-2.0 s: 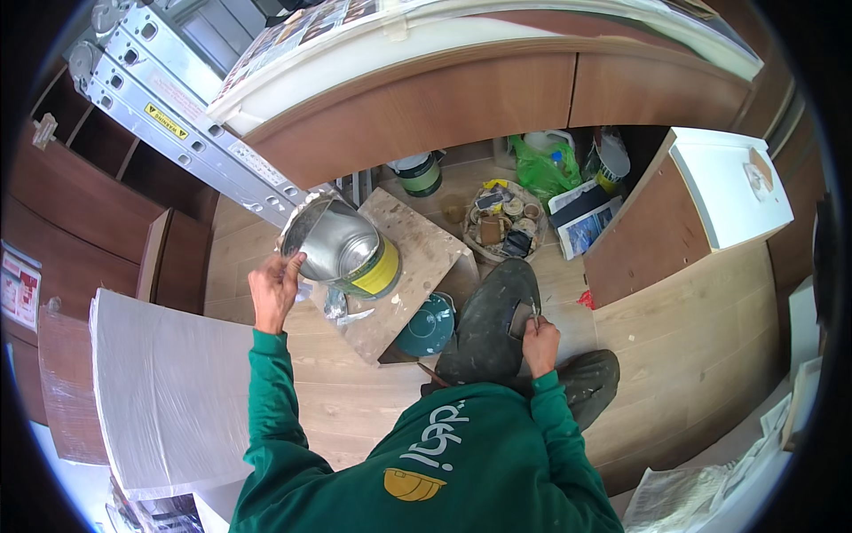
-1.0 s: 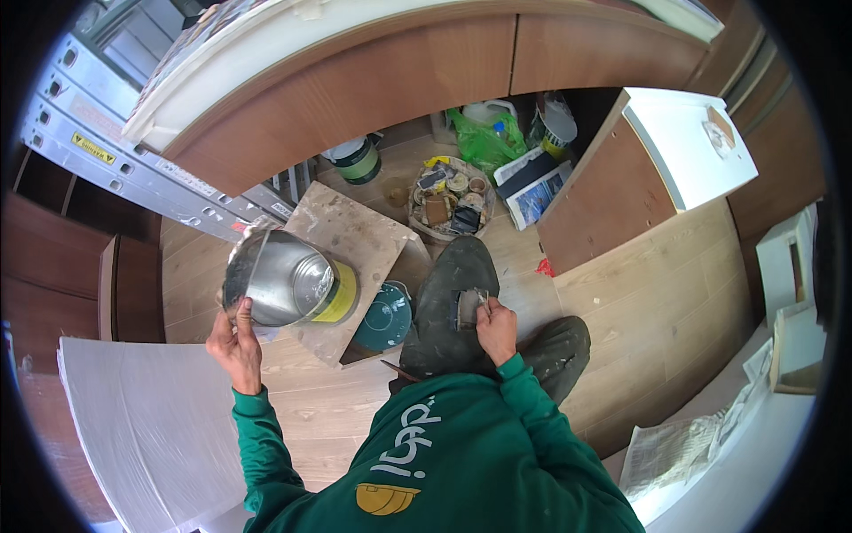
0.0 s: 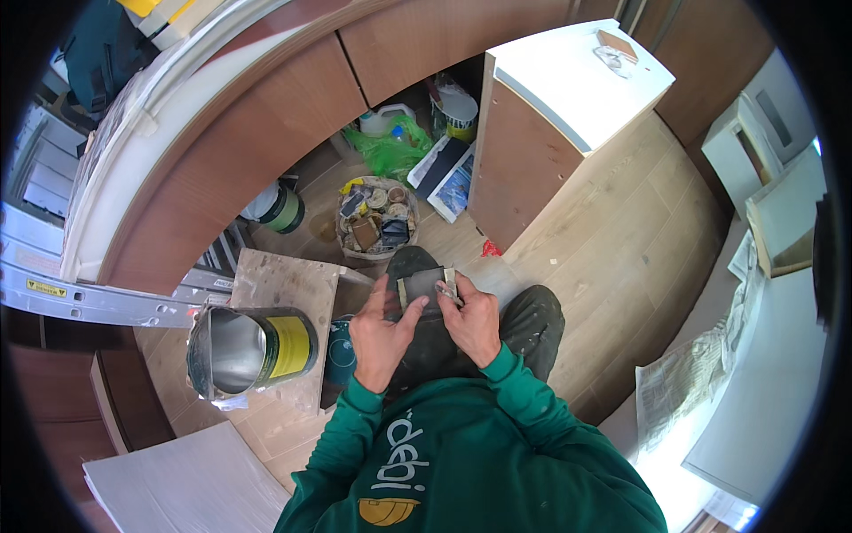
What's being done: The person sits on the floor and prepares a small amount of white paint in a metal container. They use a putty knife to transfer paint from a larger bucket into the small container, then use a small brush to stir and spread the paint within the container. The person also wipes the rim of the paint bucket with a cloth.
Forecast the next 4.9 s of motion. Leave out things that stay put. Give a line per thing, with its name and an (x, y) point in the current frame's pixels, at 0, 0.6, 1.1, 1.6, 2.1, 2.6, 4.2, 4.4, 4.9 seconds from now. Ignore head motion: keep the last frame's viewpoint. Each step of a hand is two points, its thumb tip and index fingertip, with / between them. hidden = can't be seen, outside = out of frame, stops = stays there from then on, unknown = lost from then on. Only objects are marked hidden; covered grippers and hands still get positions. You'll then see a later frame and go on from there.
small square metal tray: (425, 286) (444, 297) (601, 246) (647, 157) (675, 76) (680, 82) (675, 66) stops
thin small brush: (446, 290) (449, 293) (626, 262) (671, 180) (691, 77) (696, 89) (691, 59) stops
wooden drawer with white front: (559, 127) (559, 127) (559, 127) (559, 119) (557, 128) (559, 122) (613, 162) (620, 167) (620, 167)
folded newspaper: (445, 179) (445, 179) (445, 179) (445, 179) (445, 179) (445, 179) (456, 192) (455, 197) (447, 197)
left hand: (414, 299)/(389, 277) (438, 298)/(423, 290) (428, 141)/(438, 150) (465, 115)/(477, 118) (459, 127)/(475, 127) (457, 138)/(468, 135) (460, 181)/(430, 156) (461, 199)/(432, 168) (441, 185)/(429, 178)
right hand: (442, 291)/(446, 274) (455, 303)/(464, 305) (618, 243)/(595, 236) (674, 155)/(651, 136) (676, 75)/(667, 82) (681, 85)/(673, 92) (685, 62)/(688, 73) stops

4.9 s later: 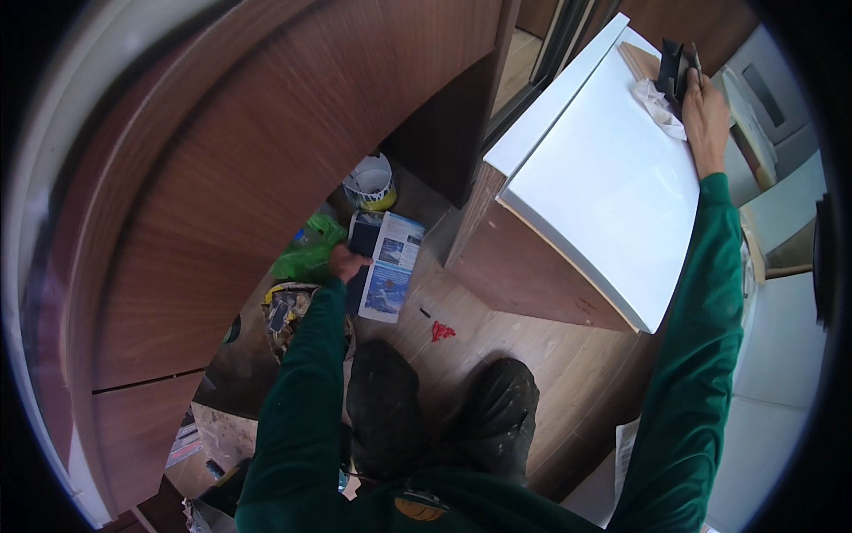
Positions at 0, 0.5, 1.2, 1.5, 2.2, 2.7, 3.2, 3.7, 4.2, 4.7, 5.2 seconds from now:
small square metal tray: (672, 69) (672, 69) (667, 69) (667, 70) (674, 71) (674, 69) (677, 68) (673, 72) (663, 64) (652, 56) (639, 48)
wooden drawer with white front: (588, 203) (587, 199) (572, 194) (574, 191) (576, 202) (586, 201) (589, 206) (585, 197) (571, 209) (558, 217) (564, 165)
folded newspaper: (383, 266) (371, 265) (369, 265) (371, 264) (402, 282) (417, 280) (421, 304) (355, 273) stops
red plastic scrap: (442, 330) (442, 330) (442, 330) (442, 330) (442, 330) (442, 330) (442, 330) (442, 330) (442, 330) (462, 325) (481, 319)
left hand: (372, 259)/(358, 250) (356, 259)/(335, 239) (379, 266)/(358, 248) (369, 237)/(353, 231) (353, 195)/(355, 202) (423, 290)/(393, 272) (410, 311)/(410, 302) (334, 273)/(316, 258) (421, 330)/(420, 300) (483, 343)/(487, 339) (482, 338)/(481, 325)
right hand: (689, 68)/(690, 81) (688, 68)/(688, 79) (686, 68)/(685, 77) (687, 69)/(687, 79) (691, 69)/(691, 82) (691, 67)/(691, 75) (693, 67)/(692, 75) (690, 68)/(690, 76) (696, 62)/(695, 81) (692, 63)/(690, 79) (664, 62)/(666, 74)

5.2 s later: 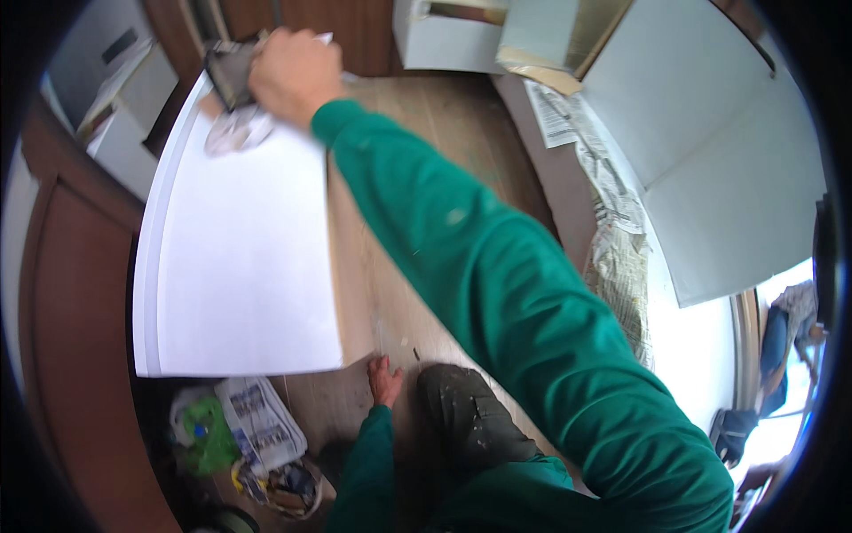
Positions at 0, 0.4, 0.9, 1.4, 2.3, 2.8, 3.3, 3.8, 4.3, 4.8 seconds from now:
small square metal tray: (233, 73) (224, 80) (231, 79) (268, 61) (242, 75) (273, 58) (276, 57) (312, 15) (512, 360) (469, 439)
thin small brush: hidden (228, 60) (240, 55) (242, 53) (245, 50) (284, 27) (284, 26) (430, 202) (531, 351) (510, 409)
wooden drawer with white front: (246, 247) (240, 240) (247, 236) (285, 222) (257, 222) (304, 222) (305, 220) (290, 240) stops
small bucket of white paint: (204, 354) (204, 354) (204, 354) (204, 354) (204, 354) (204, 351) (198, 353) (231, 401) (354, 440) (390, 428)
left hand: (398, 369)/(388, 361) (399, 371)/(394, 364) (397, 379)/(394, 372) (372, 469)/(349, 460) (196, 349)/(205, 347) (212, 353)/(215, 349) (213, 358)/(217, 357) (243, 401)/(251, 400) (352, 446)/(361, 446) (385, 441)/(385, 443)
right hand: (258, 57)/(278, 58) (253, 66)/(269, 70) (262, 66)/(279, 64) (285, 53)/(297, 54) (267, 59)/(285, 62) (285, 37)/(304, 40) (285, 37)/(306, 41) outside/(336, 15) (517, 348)/(493, 351) (479, 429)/(474, 429)

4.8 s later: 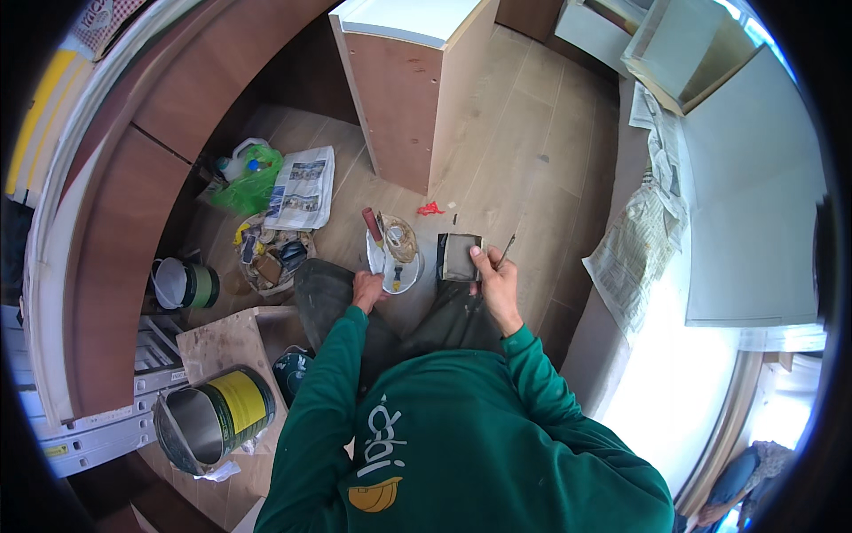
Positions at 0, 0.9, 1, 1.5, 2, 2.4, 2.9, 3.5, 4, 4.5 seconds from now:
small square metal tray: (459, 257) (390, 296) (384, 301) (383, 314) (423, 278) (444, 263) (451, 262) (357, 252) (368, 235) (355, 234)
thin small brush: (506, 251) (404, 289) (391, 299) (394, 313) (441, 288) (466, 258) (473, 258) (415, 244) (372, 233) (366, 230)
left hand: (383, 272)/(380, 279) (373, 292)/(366, 299) (369, 300)/(362, 304) (364, 311)/(355, 308) (365, 276)/(359, 270) (401, 283)/(398, 280) (399, 282)/(399, 281) (396, 280)/(395, 267) (394, 284)/(386, 275) (393, 283)/(387, 267)
right hand: (473, 246)/(467, 255) (402, 291)/(411, 285) (397, 296)/(406, 293) (391, 315)/(405, 320) (429, 278)/(433, 289) (452, 262)/(454, 280) (458, 260)/(456, 275) (365, 247)/(376, 242) (373, 239)/(386, 232) (362, 244)/(370, 229)

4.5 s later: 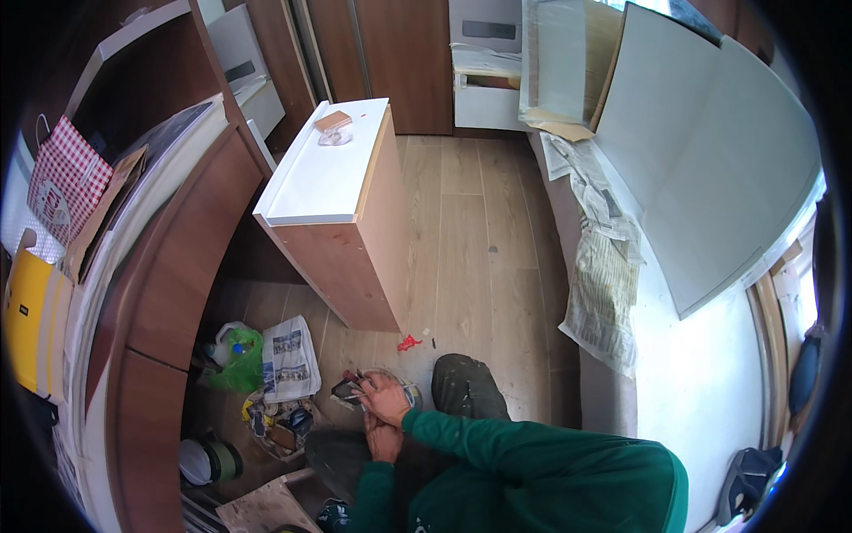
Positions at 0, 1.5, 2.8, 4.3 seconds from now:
small square metal tray: (349, 390) (449, 366) (454, 366) (420, 390)
thin small brush: (357, 384) (469, 363) (476, 361) (443, 379)
left hand: (399, 419)/(389, 407) (402, 414)/(395, 411) (392, 413)/(387, 417) (403, 450)/(395, 441)
right hand: (358, 397)/(360, 382) (457, 363)/(465, 377) (461, 362)/(462, 377) (430, 386)/(441, 402)

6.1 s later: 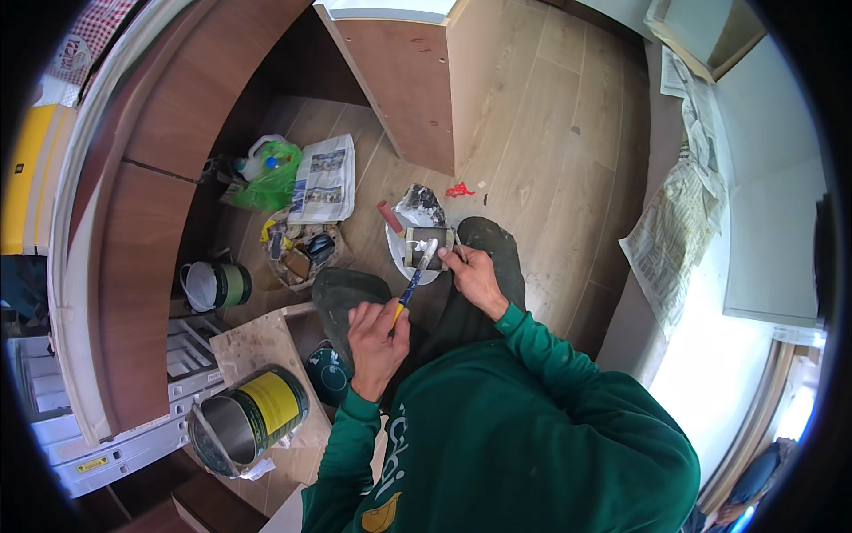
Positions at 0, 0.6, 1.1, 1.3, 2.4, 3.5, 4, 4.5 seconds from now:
metal can with yellow-green label: (249, 418) (249, 418) (249, 418) (249, 418) (255, 406) (243, 447) (233, 462) (227, 474)
small square metal tray: (427, 248) (461, 227) (473, 233) (458, 235) (340, 305) (291, 397) (280, 417) (266, 430)
thin small brush: (459, 248) (500, 224) (502, 226) (502, 226) (367, 267) (288, 362) (268, 381) (248, 393)
paintbrush with blue and yellow handle: (413, 282) (393, 280) (416, 269) stops
stained white cloth: hidden hidden hidden hidden (202, 420) (196, 444) (189, 454) (175, 467)
left hand: (400, 311)/(396, 299) (388, 294)/(385, 289) (421, 283)/(413, 278) (387, 314)/(376, 306) (237, 438)/(220, 437) (220, 477)/(196, 467) (206, 491)/(188, 477) (195, 505)/(174, 489)
right hand: (441, 250)/(450, 269) (479, 230)/(482, 252) (492, 234)/(496, 254) (477, 233)/(481, 252) (353, 297)/(374, 307) (287, 386)/(311, 383) (265, 404)/(288, 397) (244, 419)/(263, 411)

